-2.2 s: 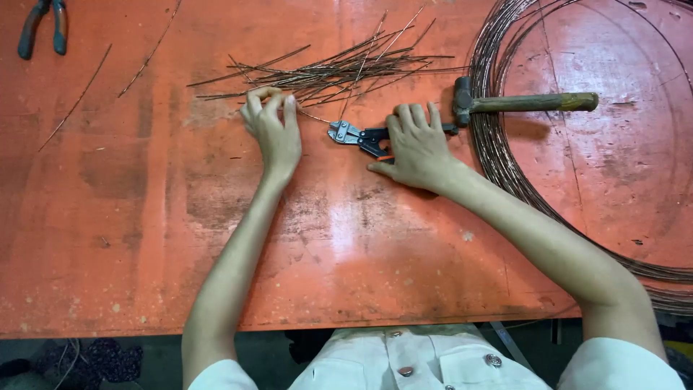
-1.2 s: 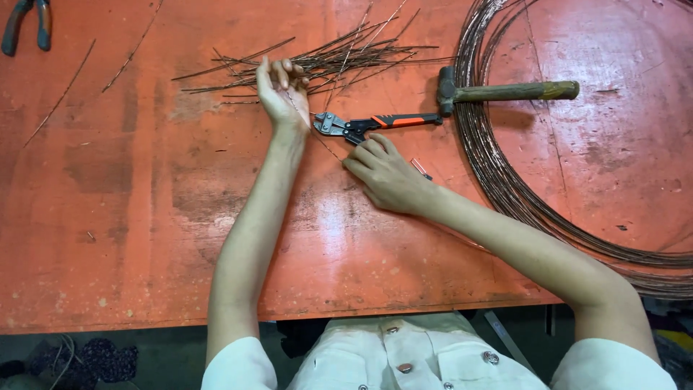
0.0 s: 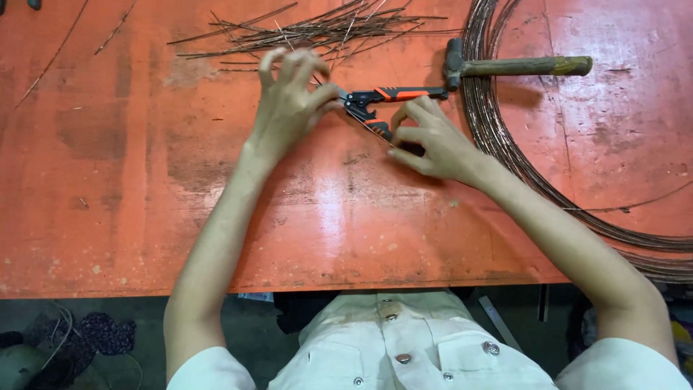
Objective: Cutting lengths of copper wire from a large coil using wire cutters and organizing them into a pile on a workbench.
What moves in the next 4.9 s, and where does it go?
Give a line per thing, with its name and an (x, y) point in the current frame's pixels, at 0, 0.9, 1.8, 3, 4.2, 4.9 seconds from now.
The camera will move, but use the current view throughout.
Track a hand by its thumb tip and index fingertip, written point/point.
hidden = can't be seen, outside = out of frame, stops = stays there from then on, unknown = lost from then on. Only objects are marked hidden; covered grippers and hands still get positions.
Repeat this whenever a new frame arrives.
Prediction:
long copper wire strand: (455, 171) (364, 237) (368, 267) (345, 284) (332, 288) (336, 288)
left hand: (349, 105)/(335, 93) (258, 80)/(268, 86) (285, 100)/(294, 90) (277, 87)/(281, 84) (258, 81)/(259, 86) (261, 84)/(265, 91)
right hand: (386, 152)/(398, 148) (371, 132)/(366, 125) (366, 70)/(389, 76) (359, 68)/(363, 64) (310, 46)/outside (304, 51)/outside

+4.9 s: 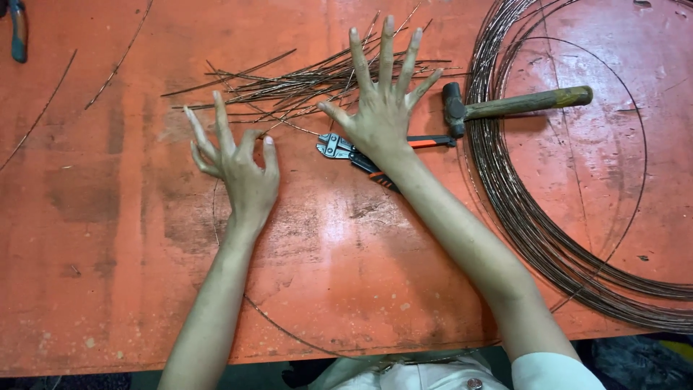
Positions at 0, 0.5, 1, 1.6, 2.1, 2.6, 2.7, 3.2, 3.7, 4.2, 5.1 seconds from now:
left hand: (266, 140)/(269, 145) (269, 130)/(265, 148) (266, 134)/(265, 147) (270, 139)/(272, 149) (269, 139)/(271, 147) (271, 139)/(272, 146) (269, 139)/(270, 146) (271, 140)/(270, 148) (271, 142)/(272, 149) (271, 141)/(274, 148) (279, 132)/(266, 152)
right hand: (310, 105)/(354, 34) (309, 106)/(354, 38) (312, 104)/(334, 47) (308, 107)/(331, 87) (311, 107)/(334, 79) (313, 109)/(341, 95) (312, 110)/(341, 99) (310, 113)/(344, 104) stops

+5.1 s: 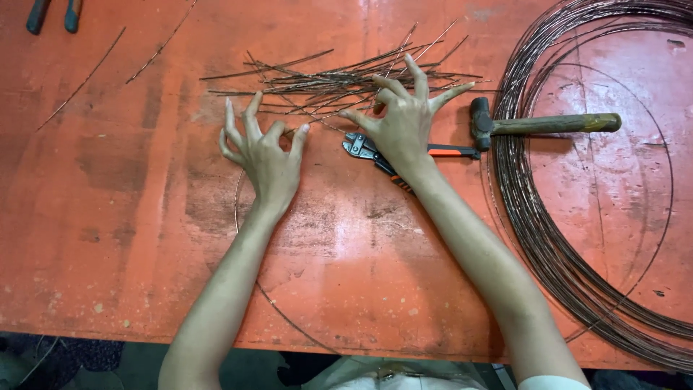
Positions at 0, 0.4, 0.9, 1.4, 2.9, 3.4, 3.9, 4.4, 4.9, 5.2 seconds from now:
orange and black wire cutters: (387, 164) (387, 164) (402, 163) (390, 151) (368, 168) (368, 168) (372, 171) (370, 165) (390, 163) (406, 172)
left hand: (307, 125)/(292, 143) (307, 126)/(296, 143) (306, 126)/(293, 140) (307, 127)/(294, 141) (309, 126)/(305, 135) (306, 126)/(306, 137) (306, 126)/(305, 136) (306, 122)/(303, 134) (305, 123)/(299, 133) (298, 124)/(294, 129)
right hand: (337, 111)/(372, 106) (346, 113)/(376, 53) (410, 205)/(423, 140) (399, 171)/(417, 152) (361, 183)/(375, 184) (360, 183)/(375, 182) (354, 186)/(378, 185) (361, 178)/(375, 187) (375, 175)/(391, 177) (388, 201)/(422, 161)

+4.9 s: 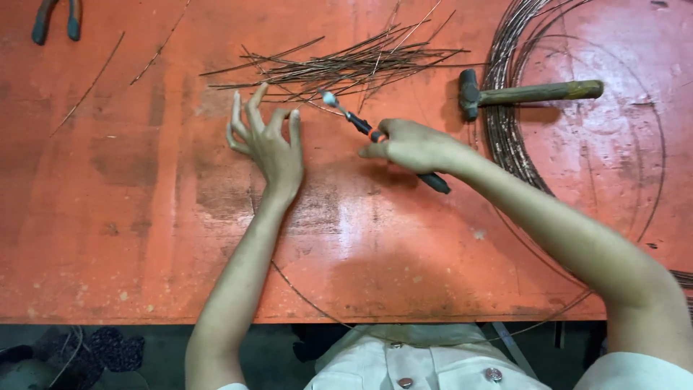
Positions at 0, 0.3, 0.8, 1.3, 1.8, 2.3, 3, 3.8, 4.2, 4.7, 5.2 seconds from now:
orange and black wire cutters: (379, 138) (396, 147) (398, 154) stops
long copper wire strand: (357, 328) (355, 330) (367, 274) (366, 293) (407, 280) (361, 287) (367, 308) (371, 306) (369, 306) (370, 305) (358, 301)
left hand: (298, 109)/(293, 119) (291, 111)/(288, 117) (325, 79)/(327, 80) (377, 136)/(379, 132) (350, 172)/(363, 110) (246, 60)/(255, 70) (300, 111)/(306, 101) (309, 107)/(305, 108) (317, 103)/(300, 116) (319, 110)/(307, 120) (295, 107)/(275, 91)
right hand: (366, 152)/(383, 154) (383, 179)/(412, 138) (364, 139)/(357, 119) (382, 115)/(403, 119) (417, 74)/(442, 90) (364, 121)/(380, 138) (348, 98)/(350, 80) (358, 95)/(372, 87) (345, 100)/(355, 93) (344, 113)/(349, 106) (354, 126)/(348, 108)

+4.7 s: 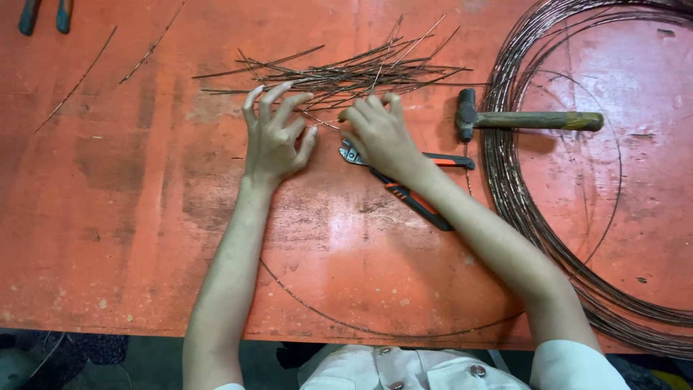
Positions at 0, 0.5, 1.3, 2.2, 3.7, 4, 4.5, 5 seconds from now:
orange and black wire cutters: (390, 173) (390, 173) (390, 173) (390, 173) (392, 170) (375, 163) (338, 154) (339, 149)
left hand: (317, 124)/(304, 133) (292, 119)/(272, 101) (278, 98)/(279, 97) (288, 107)/(293, 102) (296, 94)/(286, 107) stops
right hand: (342, 127)/(347, 120) (352, 140)/(346, 122) (359, 94)/(398, 38) (324, 87)/(390, 28) (401, 195)/(412, 152) (380, 184)/(387, 174) (337, 172)/(342, 171) (334, 165)/(343, 158)

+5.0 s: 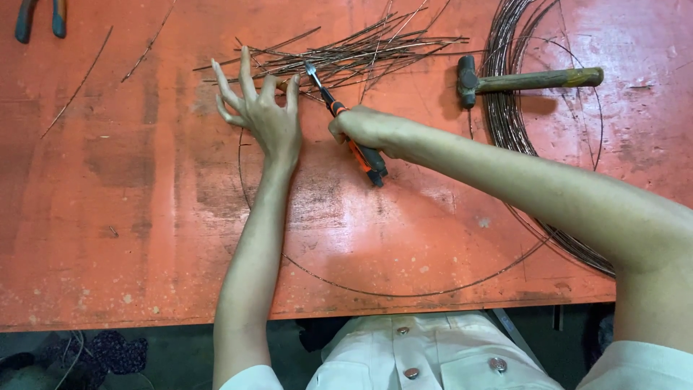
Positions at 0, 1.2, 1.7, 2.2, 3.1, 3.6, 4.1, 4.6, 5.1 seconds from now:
orange and black wire cutters: (345, 121) (346, 117) (353, 119) (381, 118) (401, 137) stops
long copper wire strand: (374, 294) (371, 294) (375, 297) (373, 294) (403, 284) (434, 251) (365, 228) (394, 260) (403, 269)
left hand: (296, 75)/(287, 87) (290, 75)/(286, 85) (298, 74)/(291, 84) (288, 69)/(288, 82) (360, 102)/(357, 71) (358, 136)/(332, 96) (251, 66)/(253, 54) (287, 103)/(301, 103) (370, 101)/(377, 111)
right hand: (341, 140)/(349, 132) (340, 134)/(346, 139) (340, 134)/(343, 136) (364, 135)/(388, 126) (357, 68)/(375, 68) (412, 6)/(446, 16) (386, 78)/(405, 102) (441, 54)/(439, 48) (455, 52)/(436, 19)

